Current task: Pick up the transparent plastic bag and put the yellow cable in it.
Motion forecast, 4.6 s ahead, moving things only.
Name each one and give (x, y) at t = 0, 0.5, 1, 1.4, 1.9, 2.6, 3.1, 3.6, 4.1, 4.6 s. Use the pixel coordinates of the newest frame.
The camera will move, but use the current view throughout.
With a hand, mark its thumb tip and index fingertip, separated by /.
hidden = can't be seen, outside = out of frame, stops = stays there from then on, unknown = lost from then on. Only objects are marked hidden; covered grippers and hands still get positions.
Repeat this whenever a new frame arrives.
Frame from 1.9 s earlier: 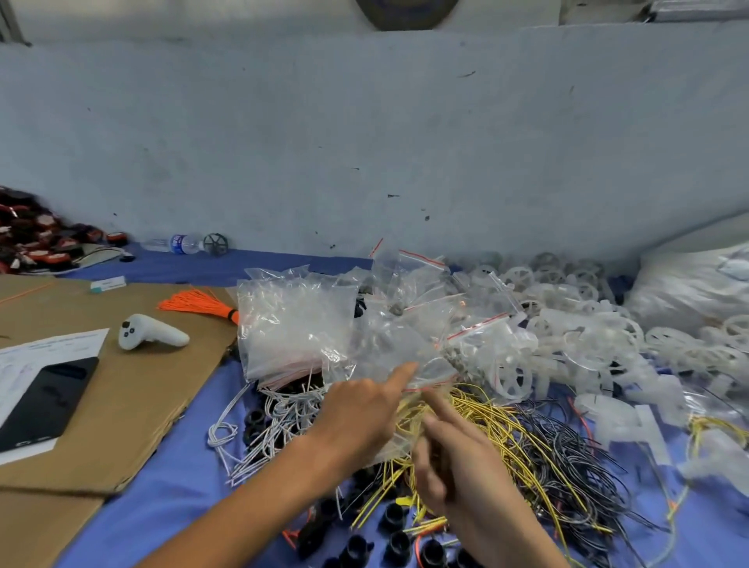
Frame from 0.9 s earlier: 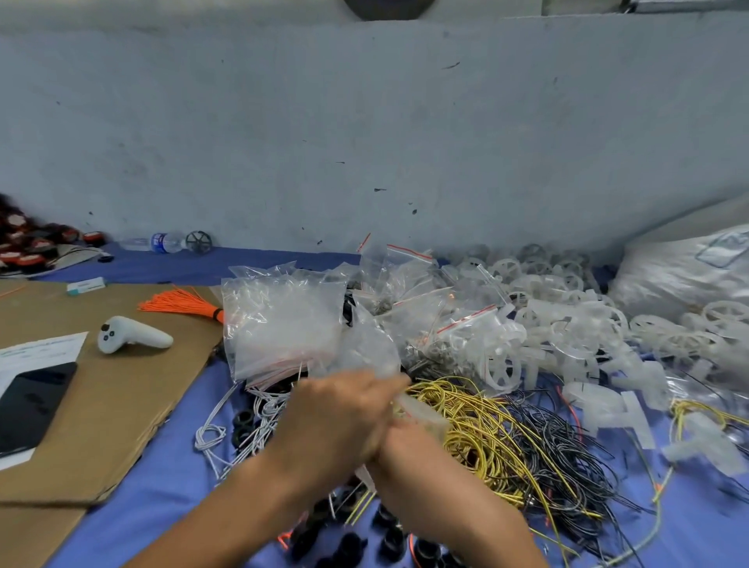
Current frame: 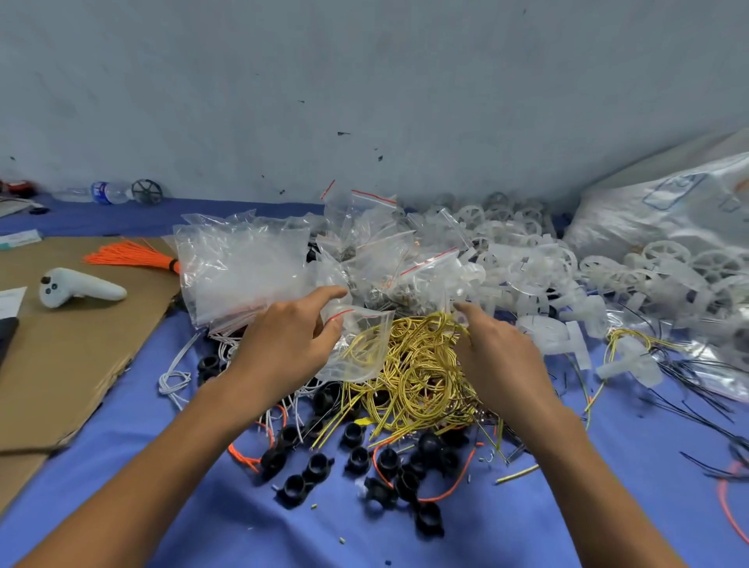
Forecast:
clear zip bag with red strip: (349, 337) (361, 341) (363, 340) (361, 340) (365, 339) (362, 345) (306, 281) (357, 338) (359, 359) (363, 358)
coiled yellow cable: hidden (470, 337) (495, 250) (537, 225) (484, 168) (405, 361) (324, 311) hidden hidden hidden
thin black cable: hidden hidden hidden hidden hidden hidden hidden hidden (493, 362) (551, 373)
left hand: (345, 312)/(350, 282) (359, 319)/(364, 292) (363, 320)/(364, 298) (351, 314)/(355, 295) (361, 323)/(373, 297) (370, 332)/(378, 304) (371, 327)/(387, 309) (355, 346)/(385, 333) (342, 323)/(357, 309) (353, 326)/(365, 310)
right hand: (463, 334)/(454, 301) (447, 339)/(460, 330) (520, 255)/(510, 258) (554, 235)/(546, 227) (507, 170)/(497, 170) (416, 361)/(405, 371) (335, 336)/(323, 327) unknown

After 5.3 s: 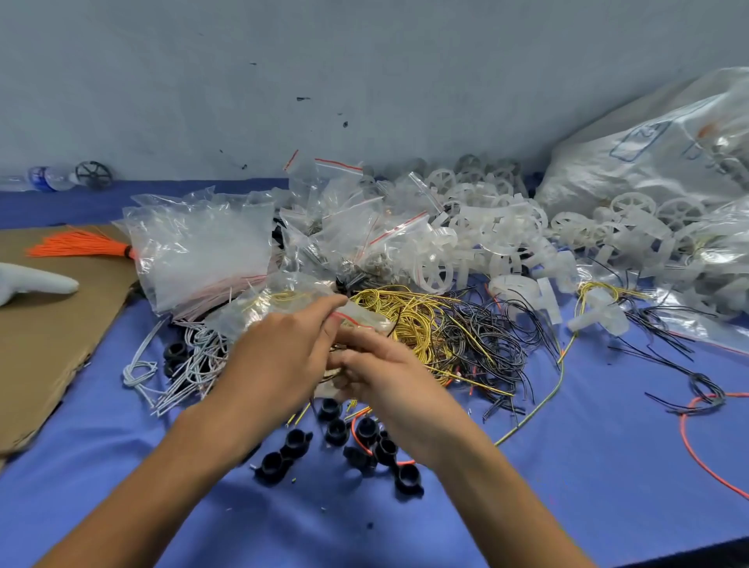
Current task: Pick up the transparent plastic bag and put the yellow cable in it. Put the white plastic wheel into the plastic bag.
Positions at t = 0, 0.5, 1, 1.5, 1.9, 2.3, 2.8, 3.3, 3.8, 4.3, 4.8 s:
clear zip bag with red strip: (287, 307) (341, 326) (253, 240) (262, 270) (274, 268) (301, 289) (321, 307) (243, 337) (259, 338) (347, 351) (350, 351)
coiled yellow cable: (275, 300) (279, 286) (283, 273) (215, 314) hidden hidden hidden (195, 332) (227, 331) hidden hidden
coiled white cable: hidden hidden hidden (295, 330) (359, 278) (469, 216) hidden hidden hidden hidden hidden
white plastic wheel parts: (523, 293) (523, 293) (523, 293) (523, 293) (523, 293) (523, 293) (523, 293) (523, 293) (523, 293) (522, 289) (611, 198)
left hand: (338, 313)/(351, 287) (316, 289)/(337, 276) (170, 121)/(202, 133) (218, 187)/(239, 187) (234, 204)/(255, 201) (285, 226)/(289, 241) (331, 282)/(339, 261) (368, 334)/(382, 302) (341, 315)/(359, 287) (334, 309)/(351, 287) (340, 307)/(354, 285)
right hand: (339, 362)/(314, 340) (302, 350)/(301, 351) (309, 353)/(273, 364) (285, 376)/(276, 349) (352, 299)/(340, 284) (467, 205)/(449, 193) (313, 306)/(283, 299) unknown

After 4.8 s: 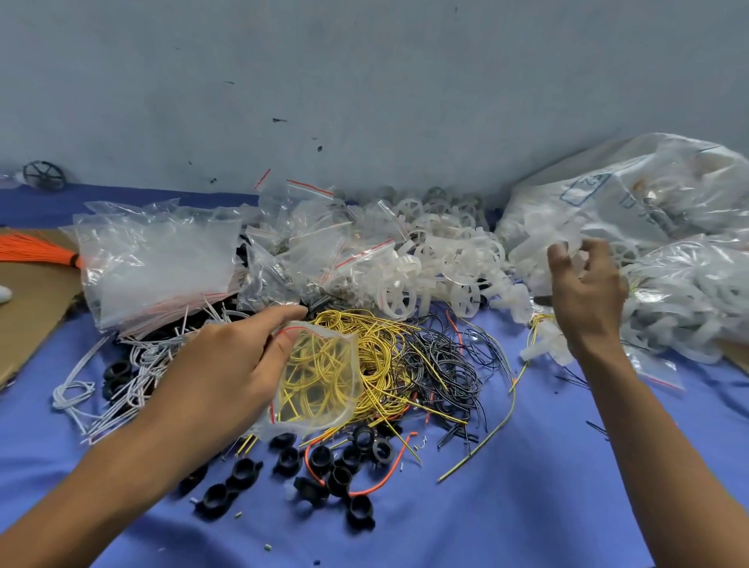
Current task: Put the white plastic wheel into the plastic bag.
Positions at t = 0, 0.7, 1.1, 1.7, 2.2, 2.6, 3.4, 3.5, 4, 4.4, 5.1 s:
clear zip bag with red strip: (307, 377) (294, 381) (272, 406) (280, 377) (241, 300) (265, 330) (274, 358) (272, 355) (311, 325) (340, 314) (342, 341)
coiled yellow cable: hidden hidden (157, 370) (222, 367) (272, 364) hidden hidden hidden (320, 381) (340, 362) (337, 374)
white plastic wheel parts: (556, 240) (339, 380) (347, 388) (287, 385) (231, 367) (242, 393) (257, 409) (250, 408) (303, 395) (314, 378) (312, 397)
small black plastic cap: hidden hidden hidden hidden (376, 468) (384, 460) (290, 427) (294, 424) (321, 407) (332, 392) (325, 421)
left hand: (298, 332)/(315, 310) (305, 312)/(310, 285) (306, 319)/(318, 294) (295, 286)/(309, 284) (220, 180)/(231, 185) (261, 215)/(266, 225) (284, 260)/(295, 261) (275, 284)/(283, 266) (245, 345)/(233, 338) (268, 252)/(262, 213) (301, 247)/(301, 255)
right hand: (556, 246)/(562, 246) (346, 353)/(339, 381) (359, 332)/(351, 352) (327, 361)/(309, 326) (306, 207)/(309, 216) (367, 462)/(383, 442) (325, 295)/(326, 280) (324, 278)/(326, 292) (381, 224)/(370, 226) (431, 243)/(432, 264) (297, 265)/(303, 251)

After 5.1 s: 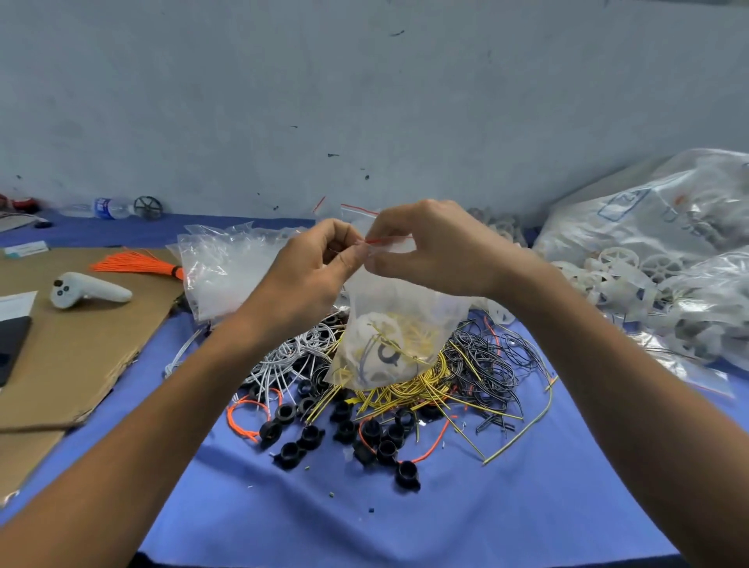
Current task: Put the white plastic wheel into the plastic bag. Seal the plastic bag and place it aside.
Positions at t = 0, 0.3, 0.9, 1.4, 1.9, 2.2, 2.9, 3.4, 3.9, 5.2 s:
clear zip bag with red strip: (396, 316) (393, 319) (384, 328) (381, 334) (375, 341) (367, 342) (361, 342) (359, 343) (382, 347) (721, 306)
coiled yellow cable: (392, 342) (385, 349) (378, 357) (377, 359) (370, 372) (366, 374) (358, 376) (355, 381) (373, 385) hidden
thin black cable: (372, 357) (364, 363) (353, 374) (356, 374) (345, 379) (342, 378) (333, 381) (345, 395) (384, 401) hidden
white plastic wheel parts: (377, 348) (370, 352) (359, 365) (362, 367) (353, 374) (350, 375) (344, 378) (345, 385) (362, 385) (679, 327)
small black plastic cap: (390, 353) (381, 360) (372, 367) (373, 368) (362, 375) (354, 377) (342, 379) (343, 385) (365, 385) hidden
left hand: (366, 245)/(366, 251) (361, 242)/(363, 246) (355, 241)/(353, 243) (357, 253)/(353, 255) (361, 263)/(358, 261) (358, 264)/(357, 262) (359, 267)/(356, 264) (378, 270)/(374, 269) (401, 268)/(397, 271) (324, 325)/(322, 315)
right hand: (365, 256)/(367, 248) (365, 246)/(372, 248) (374, 248)/(381, 248) (372, 252)/(375, 251) (367, 264)/(374, 265) (367, 263)/(372, 264) (383, 259)/(386, 260) (382, 268)/(394, 270) (409, 274)/(410, 283) (654, 367)/(693, 347)

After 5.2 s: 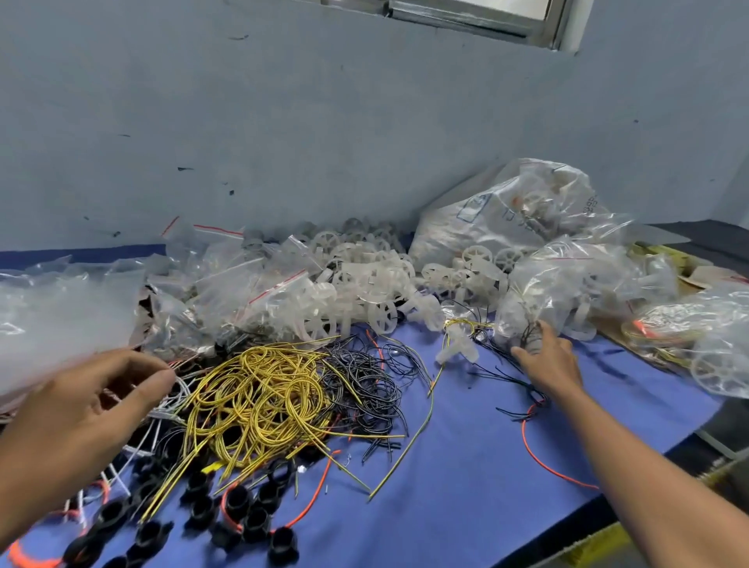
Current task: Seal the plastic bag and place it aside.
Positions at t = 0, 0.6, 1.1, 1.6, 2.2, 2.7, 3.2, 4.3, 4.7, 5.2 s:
clear zip bag with red strip: (548, 293) (545, 297) (526, 319) stops
thin black cable: hidden (521, 309) (523, 333) stops
clear zip bag: hidden hidden (52, 321) (128, 360) (179, 398) (31, 392) (137, 398) (195, 457) (158, 422) (124, 420)
coiled yellow cable: hidden hidden hidden hidden hidden (272, 389) (341, 331) (257, 434) (165, 428) (128, 451)
right hand: (512, 351)/(537, 327) (516, 346)/(533, 334) (542, 323)/(566, 332) (304, 390)/(290, 379) (228, 423)/(237, 426) (268, 399)/(272, 387) (358, 340)/(355, 348) (245, 470)/(234, 462) (212, 383)/(183, 387) (351, 400)/(326, 392)

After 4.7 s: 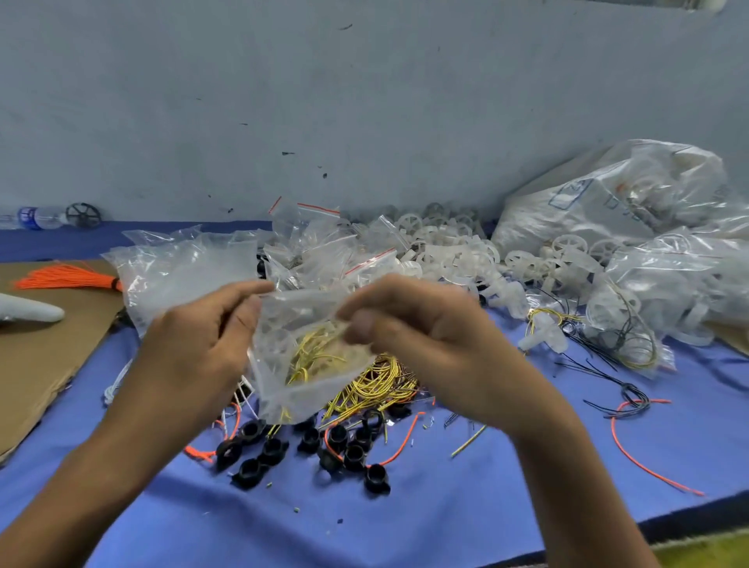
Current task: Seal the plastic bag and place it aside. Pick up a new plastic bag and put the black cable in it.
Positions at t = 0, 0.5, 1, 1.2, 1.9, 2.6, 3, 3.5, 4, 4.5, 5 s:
clear zip bag: (302, 351) (282, 345) (277, 348) (279, 349) (334, 396) hidden hidden (77, 316) (251, 326) (256, 355) (261, 386)
coiled yellow cable: (307, 357) (285, 369) (281, 375) (280, 376) hidden hidden hidden (92, 398) (199, 398) (213, 415) (229, 434)
thin black cable: hidden (425, 363) (457, 303) (452, 275) (356, 414) hidden hidden (101, 352) hidden hidden hidden
coiled white cable: hidden hidden hidden hidden hidden hidden (228, 341) (257, 316) (382, 278) hidden hidden
left hand: (258, 300)/(282, 289) (234, 277)/(263, 271) (232, 284)/(259, 277) (236, 284)/(261, 275) (344, 365)/(362, 343) unknown
right hand: (358, 319)/(338, 319) (435, 370)/(412, 360) (450, 304)/(450, 309) (472, 269)/(463, 268) (354, 383)/(330, 391) (315, 245)/(287, 239) (246, 359)/(216, 344) (259, 330)/(256, 331) (409, 283)/(398, 266) (316, 390)/(309, 399) (280, 386)/(286, 391)

